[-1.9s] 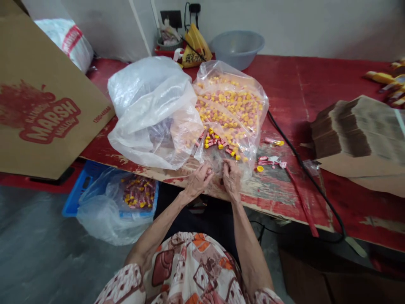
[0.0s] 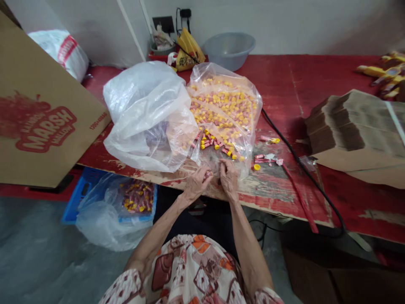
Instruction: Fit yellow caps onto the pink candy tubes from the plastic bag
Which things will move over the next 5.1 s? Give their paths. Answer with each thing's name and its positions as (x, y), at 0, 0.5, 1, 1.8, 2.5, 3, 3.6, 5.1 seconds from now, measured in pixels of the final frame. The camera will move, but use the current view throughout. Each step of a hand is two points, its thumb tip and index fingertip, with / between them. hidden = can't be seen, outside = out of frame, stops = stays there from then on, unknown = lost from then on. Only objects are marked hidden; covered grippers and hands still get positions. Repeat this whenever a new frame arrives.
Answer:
left hand: (210, 175)/(211, 173) (209, 177)/(211, 174) (208, 176)/(209, 174) (209, 175)/(208, 174) (209, 175)/(208, 174) (209, 175)/(208, 174) (207, 171)/(208, 169) (206, 170)/(209, 161)
right hand: (223, 163)/(218, 161) (223, 163)/(218, 161) (223, 163)/(218, 161) (223, 163)/(218, 161) (223, 163)/(218, 161) (223, 163)/(218, 161) (223, 164)/(218, 161) (212, 171)/(210, 166)

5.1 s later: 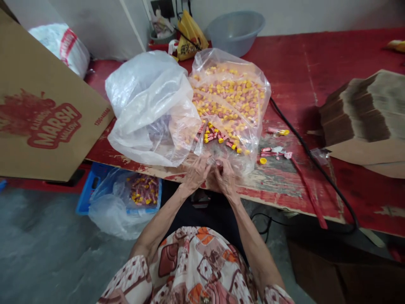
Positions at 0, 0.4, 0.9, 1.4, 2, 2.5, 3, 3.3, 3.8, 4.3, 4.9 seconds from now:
left hand: (209, 165)/(212, 155) (210, 165)/(211, 155) (211, 167)/(215, 160) (207, 167)/(208, 159) (209, 166)/(210, 160) (210, 167)/(213, 161) (206, 168)/(209, 164) (207, 169)/(209, 163) (212, 172)/(215, 163) (214, 168)/(214, 164) (217, 167)/(219, 163)

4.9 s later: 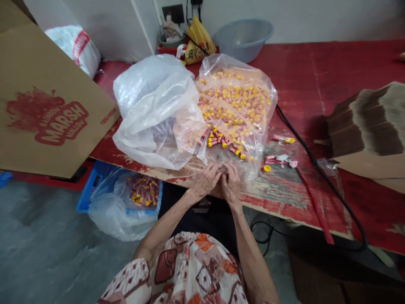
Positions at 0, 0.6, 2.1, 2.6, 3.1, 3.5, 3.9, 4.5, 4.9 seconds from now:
pink candy tube with yellow cap: (220, 169) (219, 172) (214, 173) stops
left hand: (219, 172)/(221, 168) (219, 173)/(220, 170) (216, 173)/(215, 170) stops

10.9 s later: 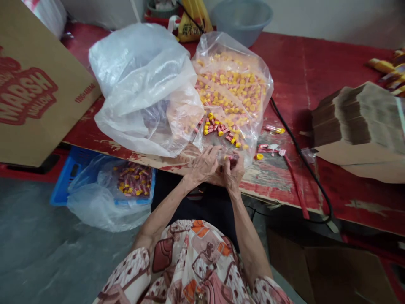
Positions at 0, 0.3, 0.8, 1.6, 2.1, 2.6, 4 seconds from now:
pink candy tube with yellow cap: hidden hidden hidden (224, 160) (223, 159) (224, 160) (178, 168)
left hand: (213, 159)/(222, 151) (212, 162)/(221, 152) (211, 161)/(220, 150) (214, 166)/(221, 161) (214, 164)/(220, 158) (211, 165)/(217, 159) (179, 170)/(180, 166)

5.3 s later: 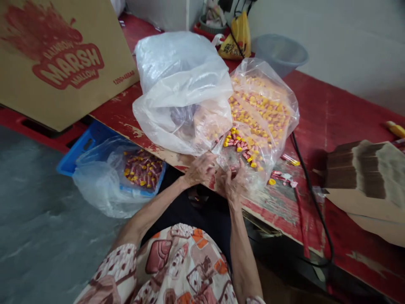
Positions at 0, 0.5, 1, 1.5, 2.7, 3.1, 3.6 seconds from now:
small bunch of pink candy tubes: (233, 173) (229, 174) (221, 172) (219, 170) stops
pink candy tube with yellow cap: hidden hidden (247, 156) (243, 161) stops
left hand: (212, 166)/(216, 156) (232, 181)/(235, 170) (222, 170)/(226, 166) (219, 169)/(224, 163) stops
right hand: (230, 169)/(237, 161) (228, 178)/(229, 162) (242, 165)/(243, 155) (241, 164)/(240, 159) stops

